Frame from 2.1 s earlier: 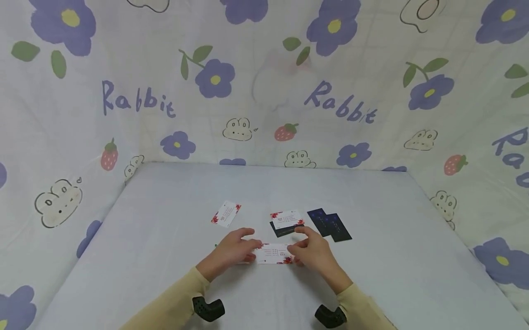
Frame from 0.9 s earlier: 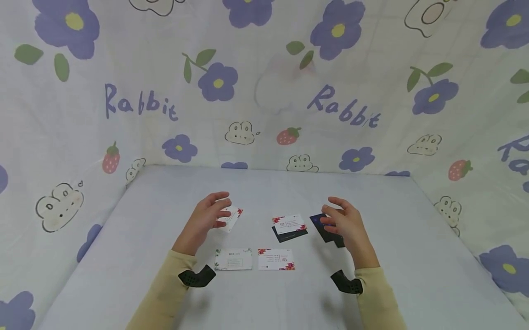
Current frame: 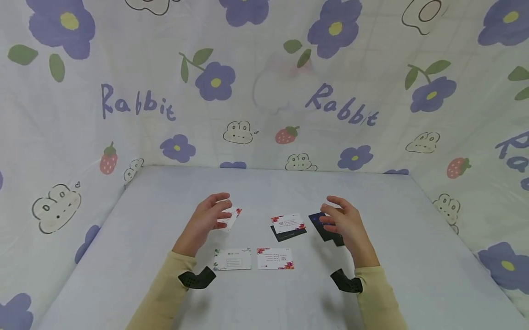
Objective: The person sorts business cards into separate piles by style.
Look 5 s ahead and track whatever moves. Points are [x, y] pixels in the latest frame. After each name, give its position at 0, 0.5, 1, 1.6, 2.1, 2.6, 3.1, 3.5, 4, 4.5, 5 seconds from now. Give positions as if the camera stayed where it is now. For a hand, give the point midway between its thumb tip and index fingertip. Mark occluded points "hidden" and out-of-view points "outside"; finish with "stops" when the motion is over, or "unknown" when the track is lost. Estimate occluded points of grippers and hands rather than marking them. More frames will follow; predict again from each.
white business card with red flowers: [288, 223] [288, 223] [288, 223] [287, 223] [286, 222] [288, 222] [283, 229] [279, 238] [277, 239] [276, 253] [276, 257]
left hand: [237, 196] [241, 198] [261, 206] [272, 208] [270, 208] [270, 204] [265, 212] [259, 220] [258, 221] [260, 231] [261, 233]
right hand: [323, 198] [323, 198] [314, 200] [303, 202] [304, 202] [308, 204] [306, 211] [301, 216] [300, 217] [294, 228] [293, 231]

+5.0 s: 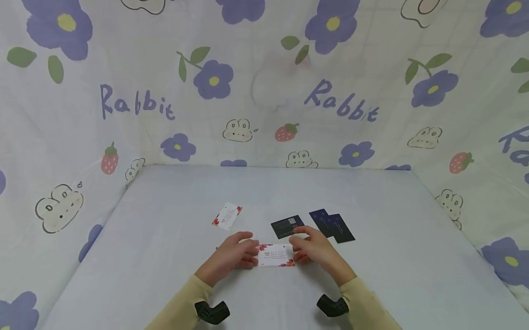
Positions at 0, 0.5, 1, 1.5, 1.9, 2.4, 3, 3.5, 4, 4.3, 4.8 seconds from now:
left hand: [261, 231] [261, 232] [259, 228] [246, 200] [240, 197] [234, 196] [230, 196] [228, 199] [220, 210] [213, 210] [212, 207]
right hand: [293, 229] [294, 229] [295, 227] [315, 200] [320, 196] [318, 198] [313, 200] [303, 200] [246, 190] [230, 191] [234, 189]

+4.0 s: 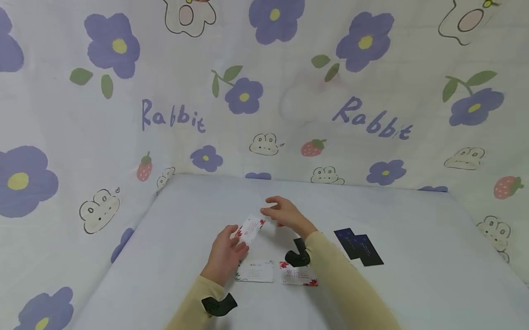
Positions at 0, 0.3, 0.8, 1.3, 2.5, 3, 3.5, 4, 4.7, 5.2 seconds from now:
white business card with red flowers: [250, 229] [248, 229] [250, 230] [249, 229] [250, 230] [255, 231] [279, 234] [300, 253] [302, 260] [300, 270]
left hand: [243, 221] [237, 220] [235, 218] [236, 216] [234, 217] [237, 216] [257, 215] [277, 226] [279, 232] [285, 239]
right hand: [270, 202] [254, 203] [258, 201] [258, 198] [268, 198] [273, 201] [303, 207] [325, 224] [324, 229] [319, 239]

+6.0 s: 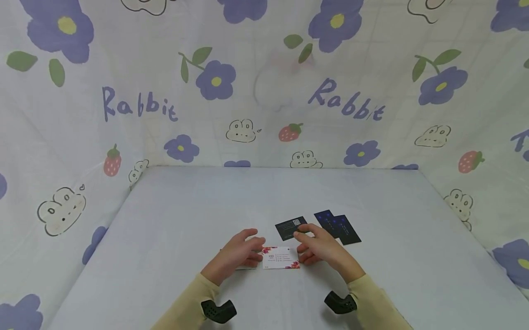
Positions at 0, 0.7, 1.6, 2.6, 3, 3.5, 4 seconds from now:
left hand: [266, 228] [261, 224] [232, 205] [273, 209] stops
right hand: [298, 226] [303, 220] [334, 203] [309, 200] [304, 202] stops

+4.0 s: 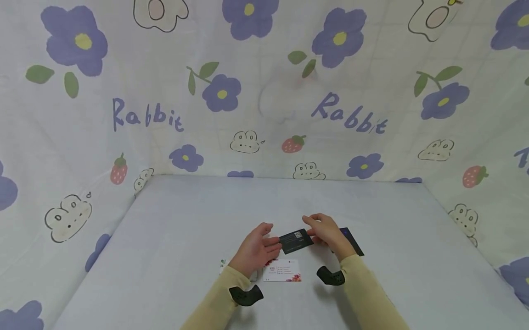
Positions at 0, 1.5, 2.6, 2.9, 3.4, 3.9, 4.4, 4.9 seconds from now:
black business card with QR code: [296, 240] [297, 238] [324, 262] [324, 264] [325, 269] stops
left hand: [275, 222] [277, 219] [302, 235] [304, 236] [307, 242] [306, 242] [275, 211] [242, 195]
right hand: [308, 213] [315, 222] [342, 235] [341, 240] [341, 240] [341, 240] [351, 217] [359, 203]

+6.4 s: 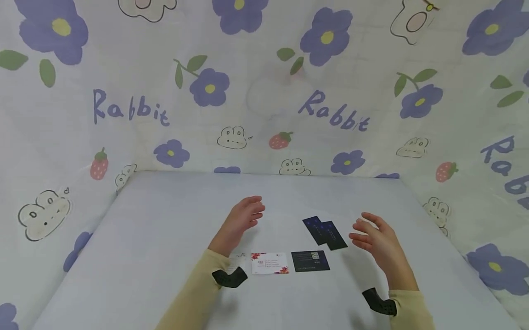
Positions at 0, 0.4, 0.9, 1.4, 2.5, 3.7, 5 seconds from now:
dark blue starry business card: [332, 236] [332, 236] [336, 236] [334, 238] [321, 217] [305, 240] [311, 258]
left hand: [266, 198] [325, 210] [338, 220] [336, 214] [307, 189] [278, 220] [289, 236]
right hand: [354, 212] [359, 230] [360, 234] [360, 234] [345, 207] [322, 215] [326, 229]

